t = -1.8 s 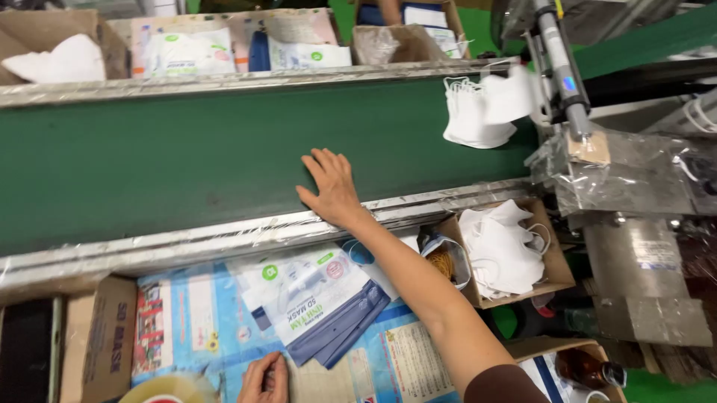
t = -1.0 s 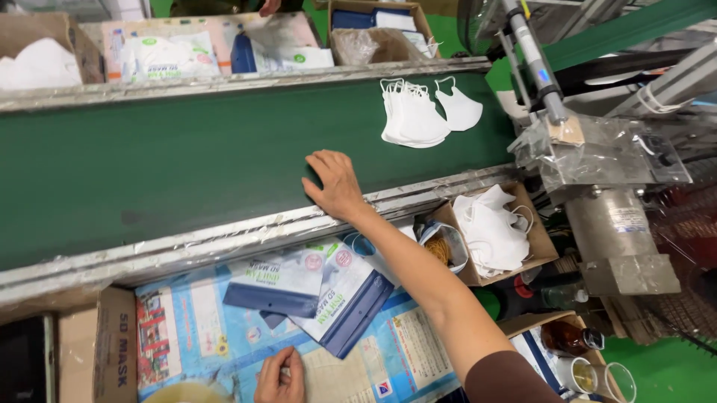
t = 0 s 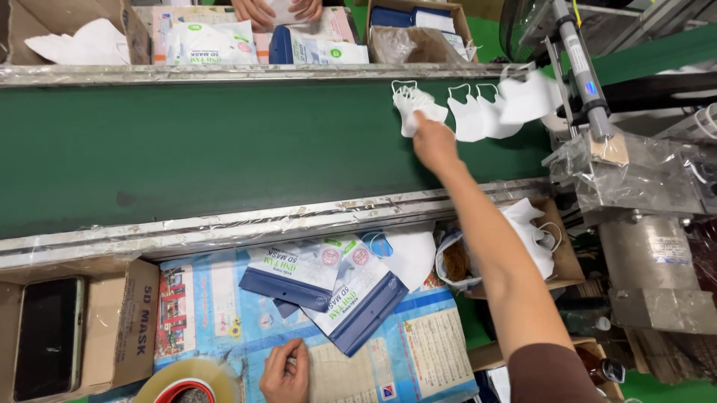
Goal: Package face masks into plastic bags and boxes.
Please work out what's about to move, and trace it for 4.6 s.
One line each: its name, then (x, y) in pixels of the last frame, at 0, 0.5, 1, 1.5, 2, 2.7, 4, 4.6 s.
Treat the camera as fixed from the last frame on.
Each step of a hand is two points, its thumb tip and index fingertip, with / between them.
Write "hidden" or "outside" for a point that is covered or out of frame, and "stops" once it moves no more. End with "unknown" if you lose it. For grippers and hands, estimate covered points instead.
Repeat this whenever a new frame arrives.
stack of white masks: (419, 110) (315, 302) (291, 338) (287, 340) (284, 338) (287, 342) (307, 358) (347, 401)
single white mask: hidden (427, 111) (431, 103) (383, 120) (371, 181) (371, 205) (324, 354) hidden
left hand: (303, 346)/(299, 342) (299, 341)/(304, 312) (300, 355)/(282, 330) (299, 358)/(279, 331) (295, 357)/(284, 339) (297, 362)/(291, 345) (330, 387)/(320, 362) outside/(339, 369)
right hand: (419, 132)/(417, 121) (341, 297)/(331, 288) (416, 138)/(420, 117) (420, 136)/(413, 120) (414, 197)/(415, 184) (411, 219)/(411, 202) (356, 366)/(353, 337) outside/(356, 368)

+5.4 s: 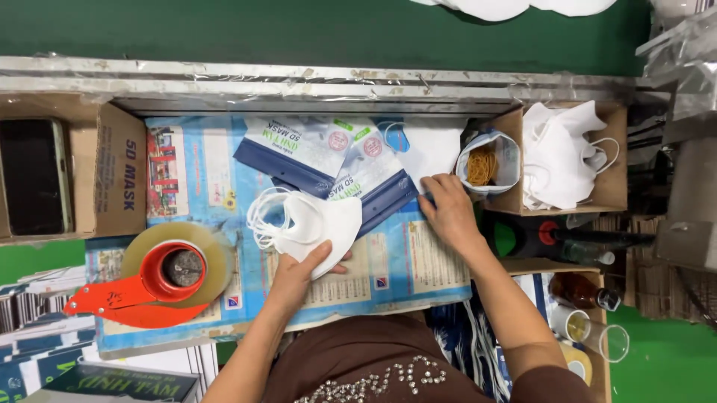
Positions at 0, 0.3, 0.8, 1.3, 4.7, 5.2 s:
stack of white masks: (314, 227) (312, 231) (319, 237) (348, 309) hidden hidden
single white mask: (428, 154) (434, 153) (328, 236) hidden hidden hidden
white and blue plastic mask bag: (372, 179) (372, 179) (372, 179) (372, 179) (321, 210) (310, 310)
left hand: (328, 242)/(338, 232) (322, 245)/(335, 235) (330, 273)/(335, 259) (333, 301)/(340, 279) (378, 251)/(373, 245) (339, 237)/(330, 236)
right hand: (423, 198)/(426, 180) (437, 191)/(436, 177) (321, 298)/(310, 274) (347, 294)/(336, 256) unknown

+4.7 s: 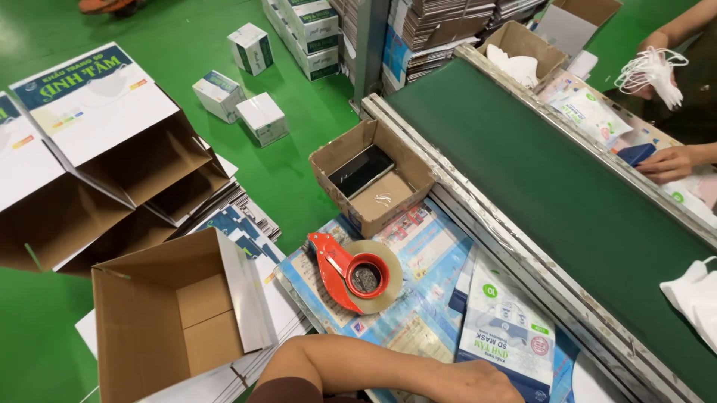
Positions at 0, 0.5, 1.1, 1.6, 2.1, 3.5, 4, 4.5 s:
white and blue plastic mask bag: (506, 339) (487, 384) (430, 251) (422, 249) (453, 251) (436, 250) stops
stack of white masks: (695, 300) (695, 300) (695, 300) (695, 300) outside outside outside outside
left hand: outside (524, 367)/(511, 360) (421, 245)/(413, 219) (424, 228)/(426, 204) (460, 276)/(460, 251) outside outside outside

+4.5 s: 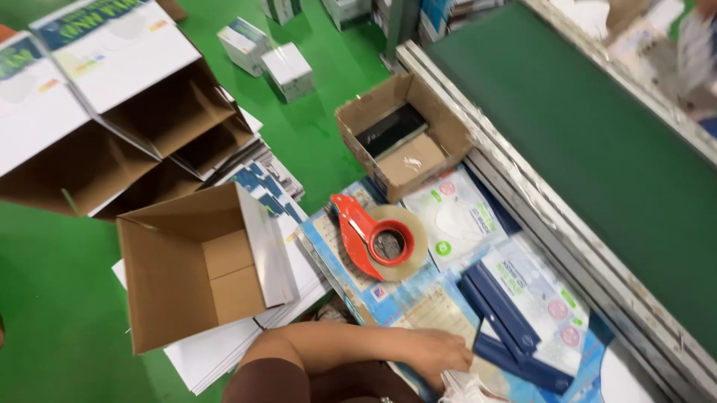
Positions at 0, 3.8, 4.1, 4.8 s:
white and blue plastic mask bag: (521, 300) (496, 342) (502, 348) (446, 199)
left hand: (446, 398)/(467, 384) (535, 335)/(523, 322) (513, 331)/(511, 299) (484, 210)/(490, 182)

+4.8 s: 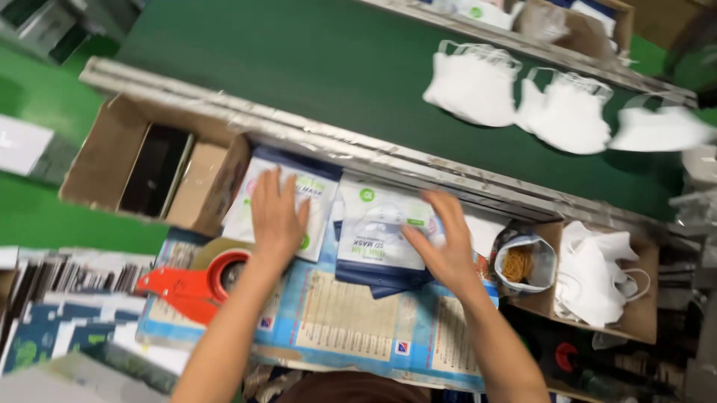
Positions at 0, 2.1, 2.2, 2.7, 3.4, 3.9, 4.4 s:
white and blue plastic mask bag: (286, 204) (306, 186) stops
stack of white masks: (473, 86) hidden hidden (425, 347) (476, 301) (473, 303) (489, 316)
white and blue plastic mask bag: (383, 237) (383, 237) (383, 237) (383, 237) (415, 231) (419, 237) (424, 247)

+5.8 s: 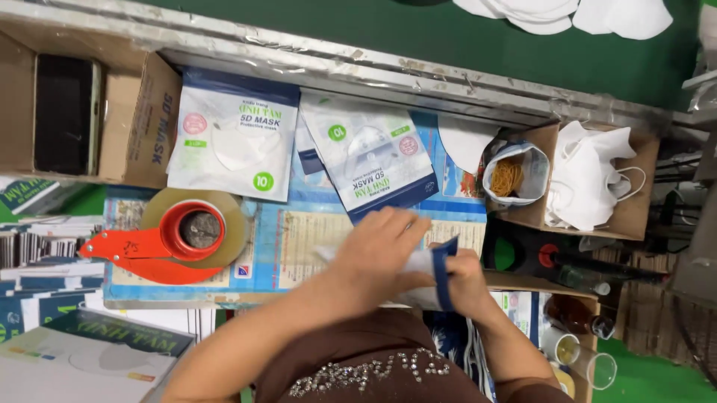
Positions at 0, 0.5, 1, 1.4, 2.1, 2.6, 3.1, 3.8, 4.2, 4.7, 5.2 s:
white and blue plastic mask bag: (409, 274) (399, 289) (414, 257) (243, 142) (228, 153) stops
stack of white masks: (500, 19) (500, 19) (500, 19) (500, 19) (325, 11) (368, 238) (378, 277) (458, 225) (452, 235) (438, 249) hidden
white and blue plastic mask bag: (372, 159) (372, 159) (372, 159) (372, 159) (372, 159) (372, 159) (372, 159) (368, 163) (369, 166) (373, 192) (384, 243)
left hand: (429, 289)/(431, 232) (415, 279)/(399, 277) (391, 251)/(378, 222) (242, 141)/(186, 104) (282, 135)/(234, 93) (358, 256)/(357, 226) (365, 292)/(367, 265) (377, 224)/(385, 205) (382, 219)/(385, 210) (381, 229)/(384, 221) (416, 290)/(418, 277)
right hand: (427, 273)/(423, 266) (424, 283)/(421, 273) (466, 267)/(459, 259) (324, 99)/(341, 41) (367, 43)/(361, 4) (375, 271)/(379, 240) (384, 284)/(383, 257) (436, 235)/(422, 229) (428, 240)/(428, 221) (405, 245)/(400, 229) (413, 284)/(409, 271)

